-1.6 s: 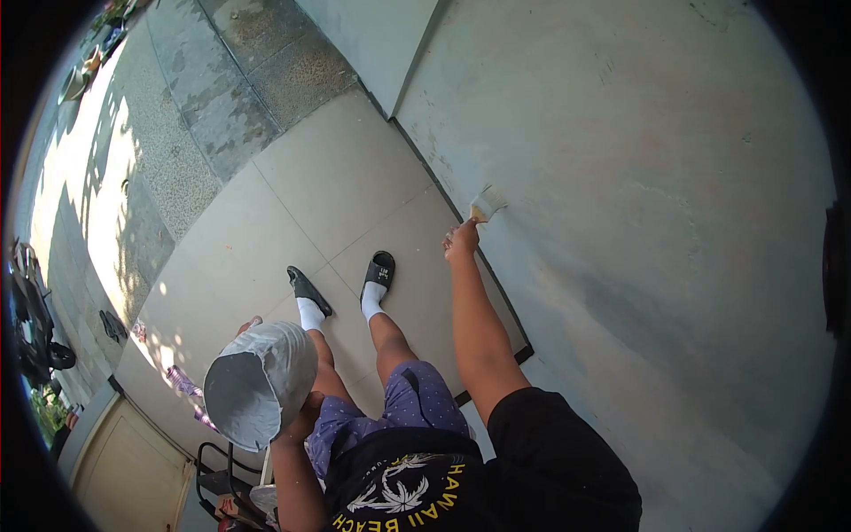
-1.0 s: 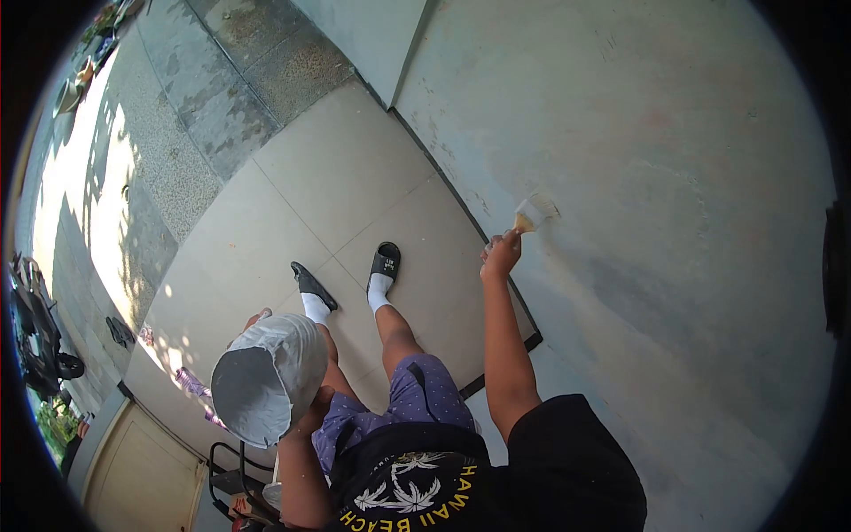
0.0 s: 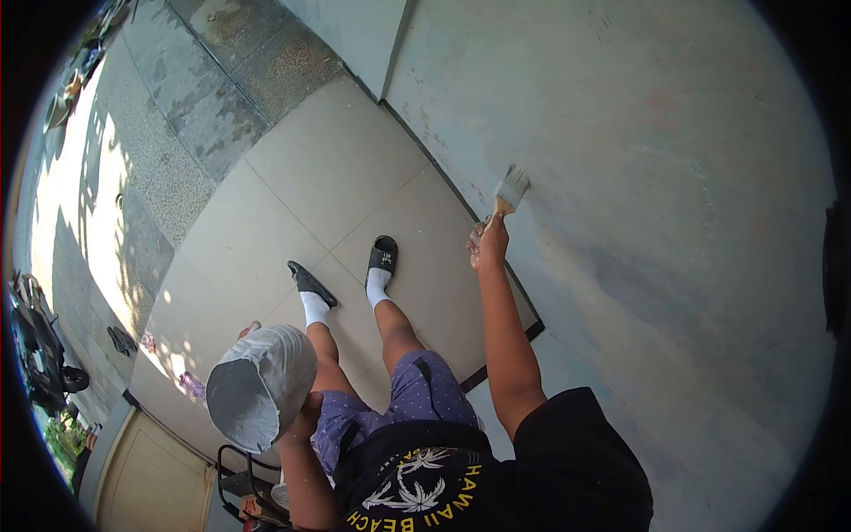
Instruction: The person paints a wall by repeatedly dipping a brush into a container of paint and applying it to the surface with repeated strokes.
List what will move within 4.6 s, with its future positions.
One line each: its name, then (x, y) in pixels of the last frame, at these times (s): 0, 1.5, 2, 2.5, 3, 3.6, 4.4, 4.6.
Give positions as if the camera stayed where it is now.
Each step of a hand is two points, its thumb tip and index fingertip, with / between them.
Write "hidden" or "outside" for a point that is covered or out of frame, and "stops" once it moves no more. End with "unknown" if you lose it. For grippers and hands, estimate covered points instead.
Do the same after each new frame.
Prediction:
wooden paintbrush with orange tip: (504, 206) (523, 209) (499, 225) (595, 260) (463, 192) (536, 174) (441, 326) (466, 378)
cut plastic paint container: (261, 387) (249, 388) (250, 384) (247, 384) (242, 396) (230, 413) (204, 431) (202, 513)
left hand: (308, 392)/(267, 365) (294, 398)/(263, 376) (290, 395)/(261, 371) (296, 389)/(262, 364) (290, 398)/(257, 373) (297, 418)/(257, 395) (265, 450)/(202, 402) outside/(152, 489)
right hand: (503, 212)/(487, 223) (528, 211)/(513, 219) (505, 226)/(489, 231) (582, 266)/(560, 270) (464, 189)/(455, 198) (522, 178)/(505, 180) (434, 332)/(432, 340) (457, 400)/(459, 389)

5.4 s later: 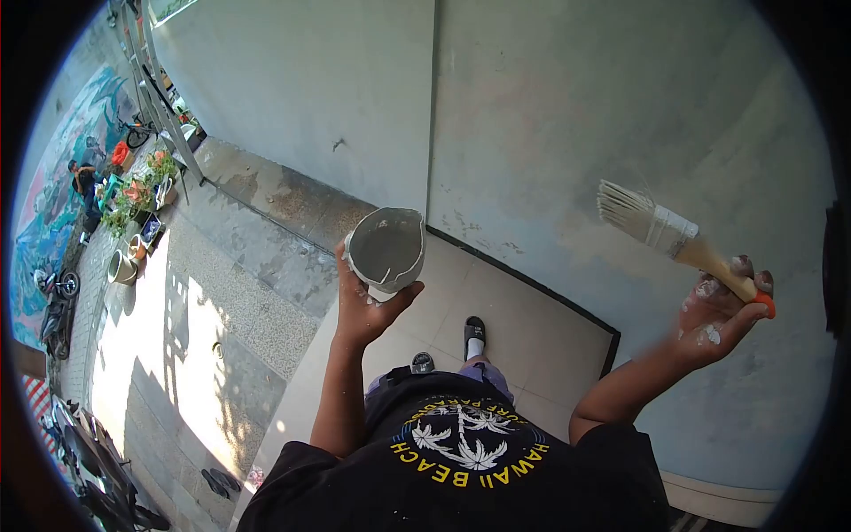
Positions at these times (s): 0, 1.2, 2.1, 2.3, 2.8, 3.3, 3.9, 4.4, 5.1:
wooden paintbrush with orange tip: (689, 249) (540, 292) (513, 267) (514, 266) (513, 272) (535, 251) (540, 222) (595, 179) (567, 283)
cut plastic paint container: (386, 253) (458, 283) (478, 287) (478, 286) (478, 287) (468, 274) (462, 260) (453, 260) (425, 249)
left hand: (419, 286)/(369, 234) (464, 323)/(443, 246) (484, 331)/(461, 239) (484, 334)/(463, 238) (480, 329)/(458, 239) (475, 321)/(454, 236) (465, 312)/(443, 230) (458, 313)/(434, 231) (440, 297)/(413, 244)
right hand: (768, 311)/(758, 272) (617, 352)/(603, 305) (531, 287)/(522, 267) (519, 284)/(513, 269) (531, 269)/(524, 261) (578, 246)/(565, 226) (585, 253)/(583, 214) (671, 190)/(663, 155) (585, 286)/(578, 285)

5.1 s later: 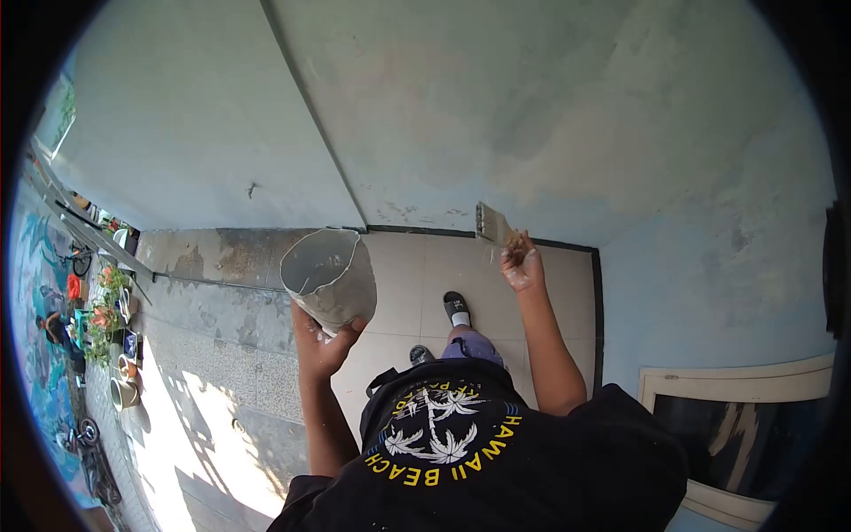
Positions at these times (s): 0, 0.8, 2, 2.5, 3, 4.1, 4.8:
wooden paintbrush with orange tip: (505, 235) (507, 256) (490, 155) (481, 196) (501, 140) (500, 151) (504, 195)
cut plastic paint container: (330, 279) (389, 162) (353, 117) (353, 107) (343, 113) (385, 87) (396, 86)
left hand: (362, 319)/(320, 277) (408, 196)/(379, 164) (372, 141)/(344, 121) (373, 126)/(344, 105) (360, 137)/(337, 117) (401, 103)/(371, 81) unknown
right hand: (526, 231)/(518, 233) (502, 268)/(499, 267) (494, 160)/(490, 166) (482, 197)/(479, 205) (502, 145)/(499, 150) (500, 156)/(498, 162) (504, 196)/(502, 204)

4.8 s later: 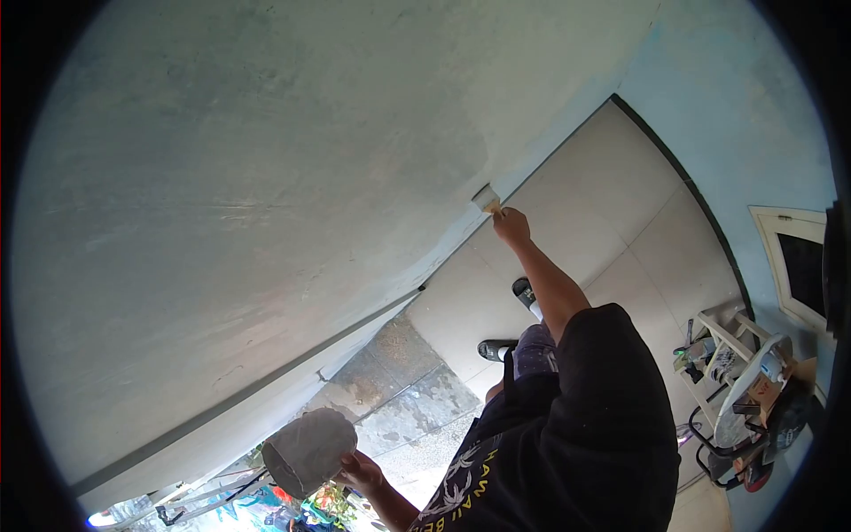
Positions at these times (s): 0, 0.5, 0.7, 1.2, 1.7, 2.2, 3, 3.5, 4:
wooden paintbrush with orange tip: (493, 207) (449, 225) (468, 218) (480, 210) (479, 181) (489, 209) (434, 208) (511, 207) (483, 183)
cut plastic paint container: (305, 429) (306, 420) (302, 424) (317, 427) (317, 430) (317, 432) (321, 397) (330, 418) (347, 426)
right hand: (495, 211)/(501, 216) (456, 234)/(461, 235) (475, 226)/(480, 228) (488, 213)/(496, 220) (483, 191)/(484, 199) (490, 214)/(495, 222) (446, 217)/(445, 222) (510, 209)/(515, 213) (493, 190)/(505, 214)

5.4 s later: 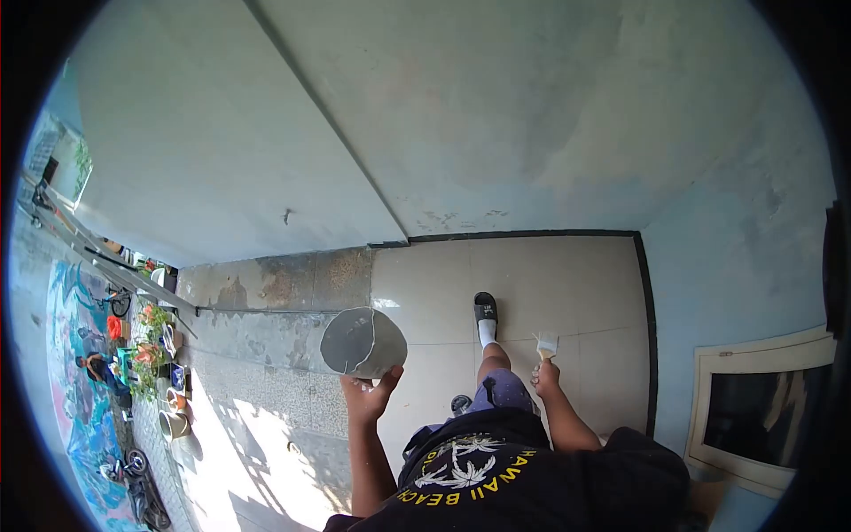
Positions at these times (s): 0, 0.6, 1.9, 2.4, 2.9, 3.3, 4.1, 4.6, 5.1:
wooden paintbrush with orange tip: (547, 354) (538, 352) outside outside outside outside outside outside outside
cut plastic paint container: (364, 344) (359, 426) (407, 502) (387, 502) (376, 501) (371, 499) (358, 504) (360, 511) (370, 505)
left hand: (399, 369)/(373, 344) (390, 458)/(343, 413) (430, 523)/(381, 482) (412, 521)/(356, 483) (409, 518)/(342, 484) (405, 519)/(336, 482) outside/(326, 482) outside/(322, 486) outside/(344, 477)
right hand: (543, 357)/(539, 364) (564, 382)/(566, 366) outside outside outside outside outside unknown

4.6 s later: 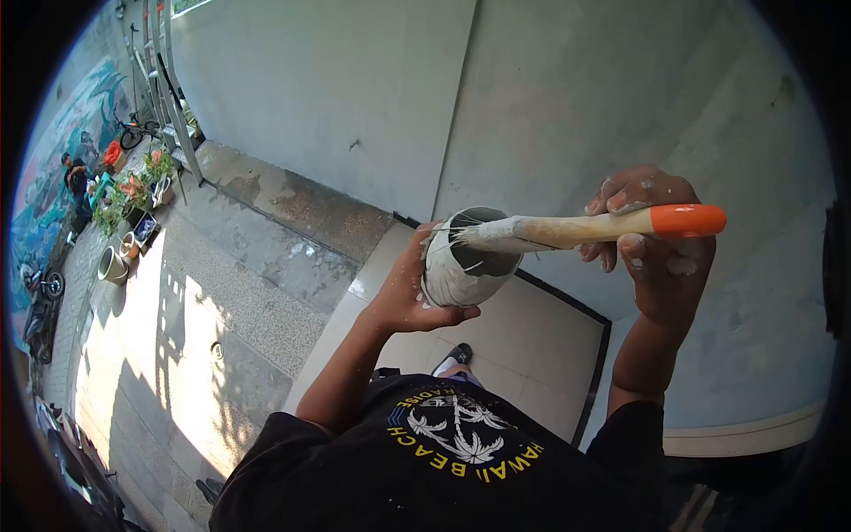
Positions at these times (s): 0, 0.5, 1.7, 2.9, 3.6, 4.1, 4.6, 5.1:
wooden paintbrush with orange tip: (565, 231) (574, 233) (520, 312) (459, 137) (447, 193) (473, 154) (454, 193) (477, 169)
cut plastic paint container: (469, 261) (474, 264) (368, 223) (406, 220) (391, 222) (395, 245) (387, 234) (394, 227)
left hand: (474, 313)/(457, 222) (478, 315)/(468, 231) (388, 255)/(357, 220) (428, 228)/(400, 212) (412, 225)/(399, 221) (417, 251)/(404, 243) (411, 233)/(397, 238) (415, 229)/(409, 229)
right hand: (637, 243)/(633, 190) (633, 207)/(623, 180) (522, 327)/(519, 327) (458, 139)/(456, 143) (447, 195)/(445, 198) (470, 155)/(467, 160) (453, 194)/(452, 196) (475, 171)/(472, 177)

